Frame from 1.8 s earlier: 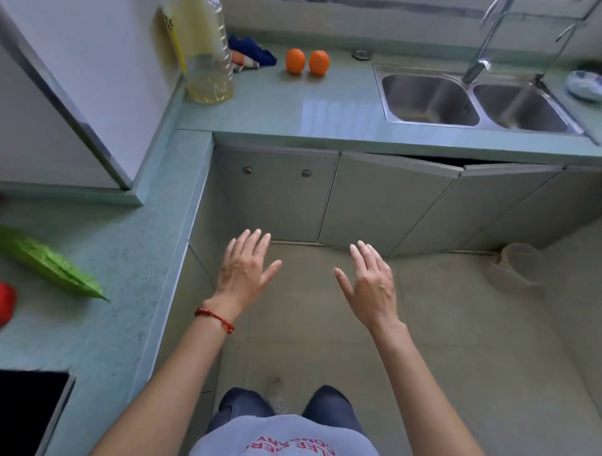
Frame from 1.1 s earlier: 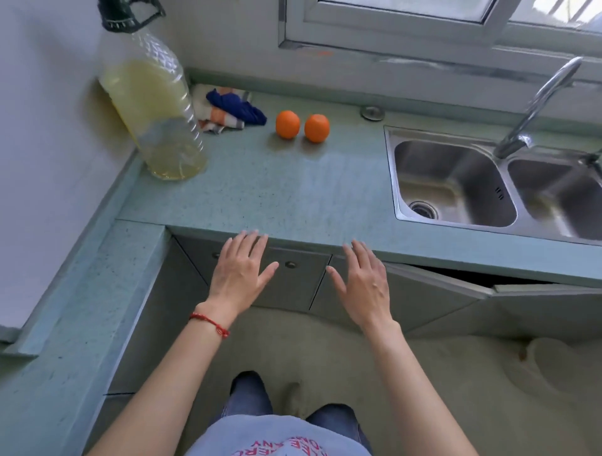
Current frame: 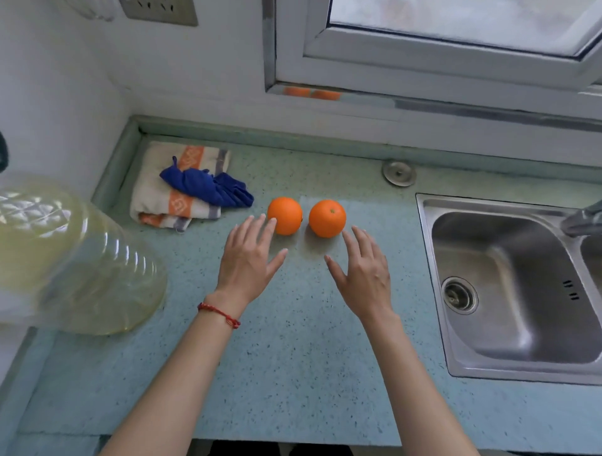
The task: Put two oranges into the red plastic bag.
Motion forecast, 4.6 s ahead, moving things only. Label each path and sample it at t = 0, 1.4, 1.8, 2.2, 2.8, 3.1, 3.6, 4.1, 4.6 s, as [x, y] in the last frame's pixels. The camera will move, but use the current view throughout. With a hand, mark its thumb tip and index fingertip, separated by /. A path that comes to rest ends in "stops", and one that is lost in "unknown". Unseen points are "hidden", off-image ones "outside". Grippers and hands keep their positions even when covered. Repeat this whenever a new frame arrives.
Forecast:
orange: [285, 216] [274, 234] [256, 279] [202, 400] outside outside hidden hidden hidden
orange: [327, 218] [337, 235] [327, 260] [274, 329] outside outside outside hidden hidden
left hand: [286, 249]/[269, 227] [286, 240]/[258, 215] [272, 285]/[233, 264] [229, 399]/[170, 390] outside outside unknown
right hand: [328, 255]/[345, 236] [320, 241]/[351, 214] [316, 274]/[335, 233] [271, 353]/[271, 296] outside outside unknown

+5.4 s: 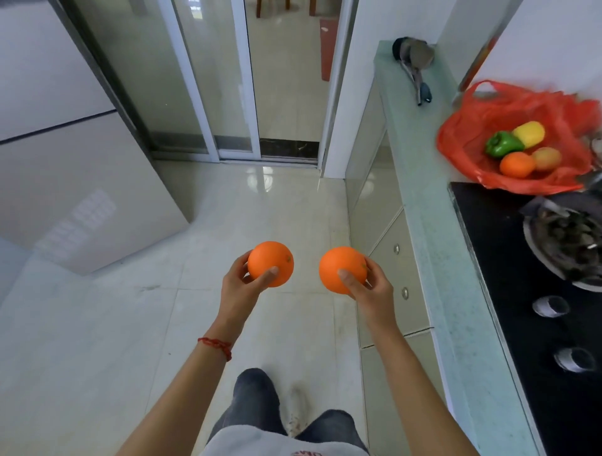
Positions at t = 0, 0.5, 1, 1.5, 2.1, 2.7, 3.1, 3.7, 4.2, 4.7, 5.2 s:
orange: [270, 263] [280, 164] [297, 119] [339, 99] [403, 109] [456, 134] [476, 145] [479, 159] [480, 155] stops
orange: [342, 270] [336, 168] [345, 120] [378, 103] [423, 127] [479, 150] [502, 157] [496, 168] [498, 162] stops
left hand: [280, 266]/[260, 248] [285, 151]/[272, 150] [301, 107]/[290, 101] [344, 86]/[336, 79] [406, 94]/[409, 89] [463, 119]/[467, 115] [485, 136]/[491, 126] [482, 152]/[497, 139] [481, 147]/[498, 134] [481, 138]/[495, 140] [464, 172]/[484, 185]
right hand: [336, 270]/[353, 252] [330, 160]/[346, 154] [342, 111]/[356, 106] [376, 94]/[391, 91] [423, 112]/[441, 122] [480, 133]/[500, 146] [496, 140]/[529, 154] [489, 152]/[521, 165] [491, 146]/[526, 159] [486, 156]/[510, 171] [460, 190]/[469, 219]

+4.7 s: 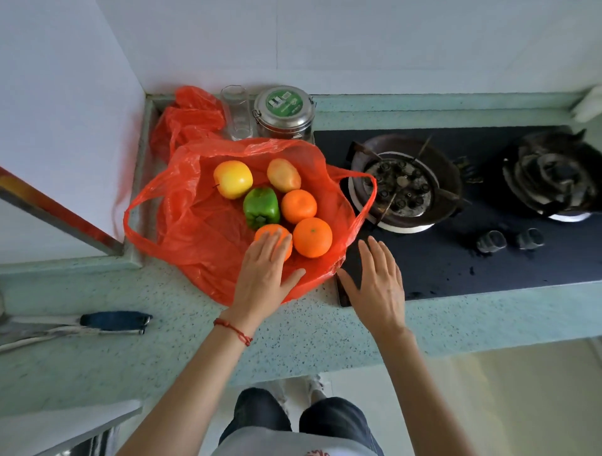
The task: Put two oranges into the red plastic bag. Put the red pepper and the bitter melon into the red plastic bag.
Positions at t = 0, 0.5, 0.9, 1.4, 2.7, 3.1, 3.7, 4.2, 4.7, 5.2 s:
left hand: [304, 268]/[287, 239] [415, 327]/[406, 290] [557, 444]/[539, 390] outside outside outside outside outside outside outside
right hand: [338, 268]/[362, 243] [474, 353]/[505, 343] outside outside outside outside outside outside outside outside

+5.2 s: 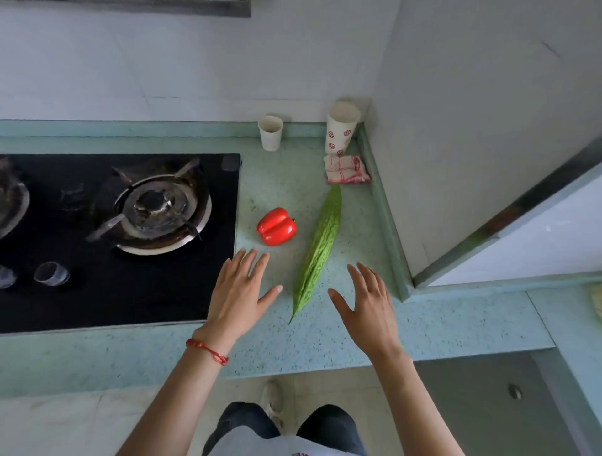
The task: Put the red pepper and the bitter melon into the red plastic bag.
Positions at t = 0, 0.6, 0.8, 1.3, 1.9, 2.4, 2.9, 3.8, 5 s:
red bell pepper: [277, 227] [278, 226] [278, 229] [276, 231] [256, 238] [231, 251] [164, 324] outside outside
green bitter melon: [318, 250] [318, 250] [318, 250] [318, 248] [320, 252] [298, 253] [243, 274] outside outside
left hand: [279, 284]/[260, 262] [286, 227]/[263, 207] [289, 225]/[266, 209] [285, 222]/[271, 218] [264, 227]/[251, 224] [232, 240]/[222, 239] [158, 319]/[142, 325] outside outside
right hand: [328, 288]/[348, 263] [326, 235]/[340, 230] [329, 233]/[343, 229] [321, 230]/[335, 229] [314, 234]/[333, 234] [294, 241]/[296, 232] [234, 267]/[231, 254] outside outside

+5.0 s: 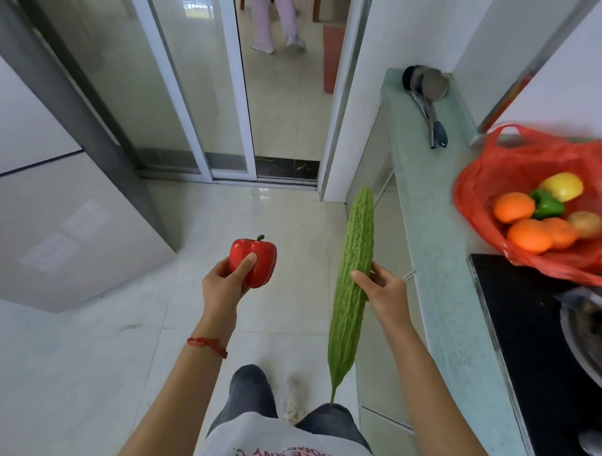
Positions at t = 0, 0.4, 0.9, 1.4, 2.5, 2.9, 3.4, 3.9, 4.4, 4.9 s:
red bell pepper: [253, 261] [271, 184] [298, 138] [390, 138] [477, 135] [471, 129] [472, 128] [481, 130] [542, 162] [563, 203]
green bitter melon: [352, 287] [344, 196] [349, 145] [428, 163] [500, 151] [497, 152] [499, 161] [519, 153] stops
left hand: [254, 254]/[244, 254] [272, 174]/[263, 178] [299, 127]/[290, 132] [394, 134]/[390, 135] [486, 128]/[476, 134] [480, 122]/[469, 129] [480, 119]/[471, 127] [489, 122]/[480, 130] [554, 162]/[546, 162] [575, 203]/[570, 198]
right hand: [351, 271]/[353, 262] [349, 197]/[352, 186] [354, 154]/[359, 144] [432, 175]/[445, 170] [505, 163]/[509, 164] [503, 158]/[506, 166] [506, 162]/[514, 180] [514, 158]/[531, 174] [560, 190]/[584, 204] [578, 220]/outside

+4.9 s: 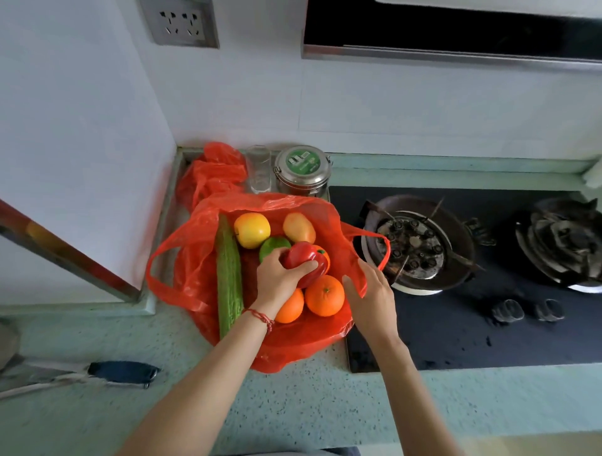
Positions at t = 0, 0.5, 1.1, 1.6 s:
red bell pepper: [306, 263] [282, 275] [286, 282] [286, 284]
left hand: [315, 260]/[293, 247] [294, 269]/[273, 263] [283, 268]/[267, 265] [279, 271]/[262, 250]
right hand: [345, 273]/[360, 254] [330, 272]/[343, 253] [329, 271]/[341, 253] [325, 270]/[337, 244]

